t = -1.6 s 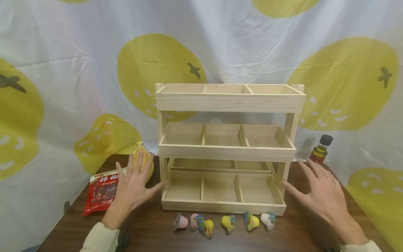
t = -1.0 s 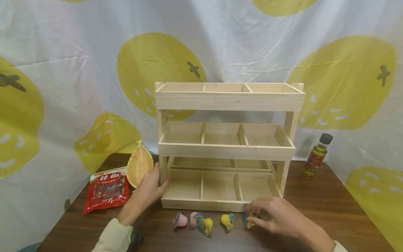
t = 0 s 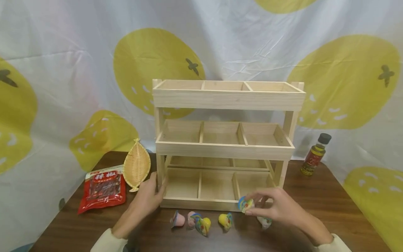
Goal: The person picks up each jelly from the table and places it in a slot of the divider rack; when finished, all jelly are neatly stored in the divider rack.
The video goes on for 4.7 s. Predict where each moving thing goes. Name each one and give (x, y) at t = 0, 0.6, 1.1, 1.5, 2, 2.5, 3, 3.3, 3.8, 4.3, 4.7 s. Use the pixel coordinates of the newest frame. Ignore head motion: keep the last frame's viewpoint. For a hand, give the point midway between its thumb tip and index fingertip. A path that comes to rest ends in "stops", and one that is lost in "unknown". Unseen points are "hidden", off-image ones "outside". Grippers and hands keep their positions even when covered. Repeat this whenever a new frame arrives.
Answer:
yellow jelly cup: (246, 205) (245, 182) (245, 187) stops
right hand: (246, 202) (241, 179) (242, 181) (243, 180) (241, 181) (241, 184) (241, 183) (247, 179) (261, 207) (258, 218) (256, 218)

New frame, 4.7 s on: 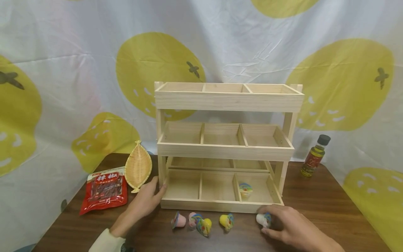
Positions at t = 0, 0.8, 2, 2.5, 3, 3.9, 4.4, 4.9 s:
white jelly cup: (264, 220) (262, 191) (257, 190) (258, 190) (258, 192) (260, 193) stops
right hand: (257, 218) (259, 188) (253, 185) (253, 186) (256, 189) (238, 192) (223, 218) (221, 220)

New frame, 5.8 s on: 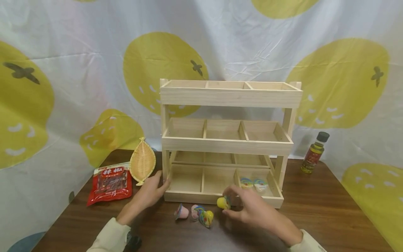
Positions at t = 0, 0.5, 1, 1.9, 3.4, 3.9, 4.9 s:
yellow jelly cup: (224, 202) (228, 181) stops
right hand: (224, 199) (224, 178) (225, 179) (229, 181) (207, 211) (208, 213) (211, 212)

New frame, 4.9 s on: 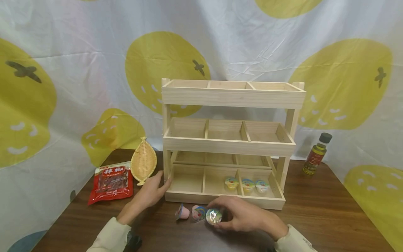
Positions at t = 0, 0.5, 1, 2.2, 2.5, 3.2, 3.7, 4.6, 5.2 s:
yellow jelly cup: (213, 216) (211, 219) (210, 194) (218, 181) stops
right hand: (212, 212) (209, 215) (208, 191) (216, 178) (216, 179) (217, 177) (205, 187) (199, 205) (194, 209)

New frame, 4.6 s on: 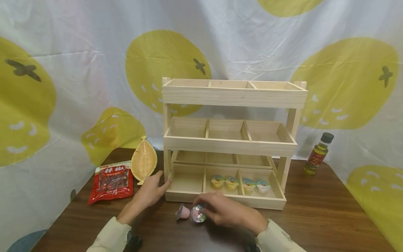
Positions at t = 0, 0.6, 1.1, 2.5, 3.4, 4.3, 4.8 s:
pink jelly cup: (198, 213) (198, 216) (197, 215) (195, 181) stops
right hand: (199, 205) (194, 209) (195, 211) (195, 177) (196, 177) (197, 174) (185, 206)

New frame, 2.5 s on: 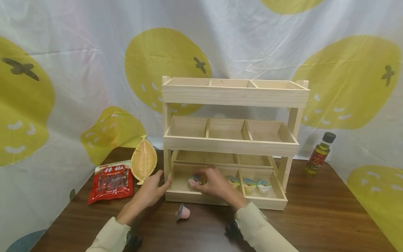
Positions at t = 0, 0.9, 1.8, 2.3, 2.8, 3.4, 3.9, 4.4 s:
pink jelly cup: (183, 213) (183, 213) (183, 213) (182, 212) (185, 214) (183, 216) (181, 204) (185, 180)
right hand: (195, 177) (196, 177) (198, 174) (185, 206) (188, 207) (183, 213) (182, 202) (186, 178)

